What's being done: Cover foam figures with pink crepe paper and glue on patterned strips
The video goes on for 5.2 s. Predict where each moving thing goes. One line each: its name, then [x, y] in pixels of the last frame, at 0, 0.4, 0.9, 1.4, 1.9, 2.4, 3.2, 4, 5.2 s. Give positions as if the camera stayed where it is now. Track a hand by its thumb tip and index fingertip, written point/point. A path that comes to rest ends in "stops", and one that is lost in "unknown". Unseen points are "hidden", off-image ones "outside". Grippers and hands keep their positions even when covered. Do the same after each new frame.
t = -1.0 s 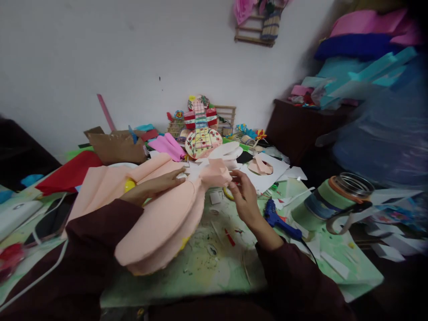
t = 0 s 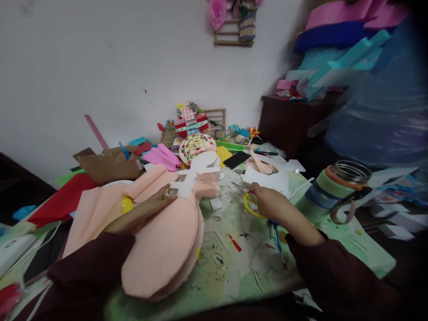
foam figure partly covered in pink crepe paper: [177, 218] [181, 226] [193, 227] [194, 226] [203, 220] [202, 219] [202, 222] [202, 221] [197, 228]
scissors with red and yellow handles: [249, 198] [253, 207] [249, 211] [250, 211] [261, 215] stops
left hand: [176, 198]/[176, 184] [182, 200]/[177, 187] [220, 193]/[216, 186] [222, 201]/[220, 202] [219, 183]/[218, 180] [220, 184]/[221, 179] [226, 187]/[221, 185] [223, 191]/[222, 185] [216, 194]/[215, 184]
right hand: [259, 204]/[251, 189] [249, 216]/[251, 201] [248, 219]/[247, 208] [242, 220]/[246, 218] [224, 195]/[226, 180] [227, 196]/[228, 182] [229, 194]/[227, 183] [227, 196]/[225, 185] [227, 201]/[229, 188]

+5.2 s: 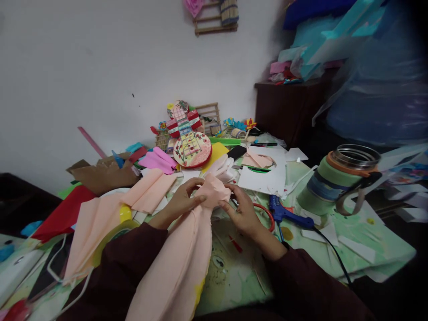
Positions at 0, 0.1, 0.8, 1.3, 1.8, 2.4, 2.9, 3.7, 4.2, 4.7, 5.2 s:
foam figure partly covered in pink crepe paper: [189, 234] [188, 236] [187, 240] [190, 231] [192, 238] [194, 237] [197, 233] [198, 233] [202, 230] [203, 230] [199, 231]
scissors with red and yellow handles: [259, 212] [259, 212] [259, 212] [259, 212] [259, 212] [259, 212] [248, 214] [257, 217] [266, 217] [258, 217] [258, 218]
left hand: [207, 196]/[207, 184] [206, 193]/[208, 185] [213, 194]/[212, 196] [215, 198]/[214, 199] [218, 199]/[215, 200] [217, 202]/[221, 203] [218, 204]/[227, 201] [229, 198]/[232, 201] [226, 200]/[235, 200] [228, 201]/[227, 202] [226, 200]/[228, 200]
right hand: [220, 202]/[221, 187] [221, 202]/[222, 187] [221, 201]/[223, 189] [220, 211]/[222, 197] [228, 203]/[223, 201] [227, 218]/[216, 212] [257, 221]/[254, 211] [272, 229]/[262, 211] [278, 233]/[263, 208] [267, 234]/[255, 208] [260, 229]/[255, 211]

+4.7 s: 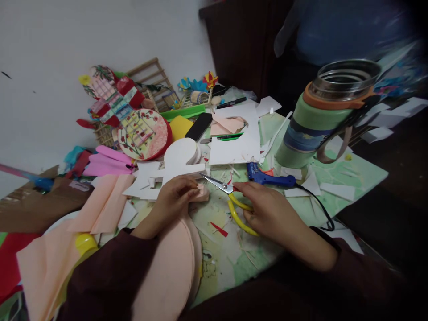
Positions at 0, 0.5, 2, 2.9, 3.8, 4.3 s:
foam figure partly covered in pink crepe paper: [174, 236] [171, 238] [168, 238] [162, 246] [165, 242] [165, 242]
scissors with red and yellow handles: [234, 198] [235, 200] [232, 196] [241, 199] [231, 182] hidden
left hand: [198, 189]/[198, 191] [196, 188]/[199, 187] [188, 185]/[192, 188] [195, 191]/[198, 190] stops
right hand: [250, 209]/[232, 186] [241, 208]/[231, 190] [238, 202]/[229, 182] [239, 207]/[238, 182] [217, 197]/[236, 194] unknown

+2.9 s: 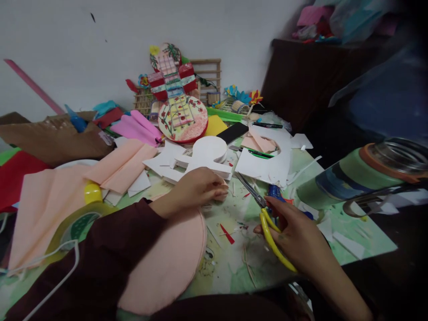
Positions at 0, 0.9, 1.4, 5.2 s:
scissors with red and yellow handles: [266, 215] [284, 198] hidden hidden
right hand: [260, 222]/[263, 199] [265, 205]/[272, 210] unknown

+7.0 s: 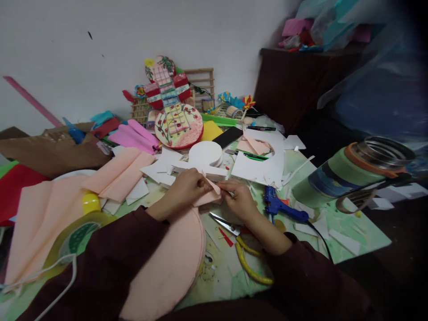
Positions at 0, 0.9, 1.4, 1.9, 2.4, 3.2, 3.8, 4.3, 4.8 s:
foam figure partly covered in pink crepe paper: [181, 230] [181, 230] [181, 228] [184, 226] [189, 223] [178, 230] stops
left hand: [210, 187]/[204, 189] [205, 185]/[211, 188] [203, 185]/[206, 191] [204, 185]/[215, 189] [211, 193]/[216, 196] [209, 195]/[198, 193] [202, 189]/[203, 194] [203, 185]/[205, 187] [204, 185]/[202, 189]
right hand: [222, 192]/[211, 189] [213, 196]/[206, 194] [212, 201]/[211, 200] [215, 201]/[211, 200] [222, 200]/[218, 190] [221, 182]/[222, 192] [228, 181]/[224, 176] [220, 184]/[220, 187] [226, 179]/[226, 181]

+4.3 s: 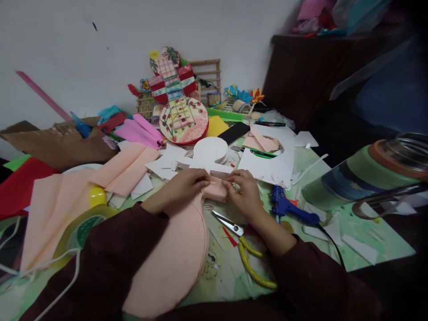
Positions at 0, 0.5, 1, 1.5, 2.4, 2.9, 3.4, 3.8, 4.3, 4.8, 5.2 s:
foam figure partly covered in pink crepe paper: [182, 225] [182, 226] [182, 225] [182, 226] [194, 220] [198, 222] [202, 219] [202, 218] [201, 219] stops
scissors with red and yellow handles: [245, 243] [245, 243] [245, 243] [245, 243] [245, 238] [274, 240] [271, 238] [265, 235] [263, 233] [255, 231] [251, 233]
left hand: [208, 182]/[209, 185] [208, 183]/[206, 186] [208, 182]/[206, 184] [212, 180]/[212, 181] [223, 191]/[217, 193] [231, 189]/[228, 190] [233, 189]/[232, 192] [233, 188]/[231, 192] [231, 188]/[231, 191] [230, 188]/[228, 193] [230, 188]/[226, 195]
right hand: [224, 182]/[224, 185] [231, 177]/[231, 179] [223, 191]/[231, 197] [229, 183]/[230, 195] [264, 262]/[248, 227] [274, 261]/[262, 234] [280, 226]/[264, 255] [273, 221]/[256, 254] [269, 220]/[253, 249] [255, 221]/[244, 236] [243, 226]/[237, 233]

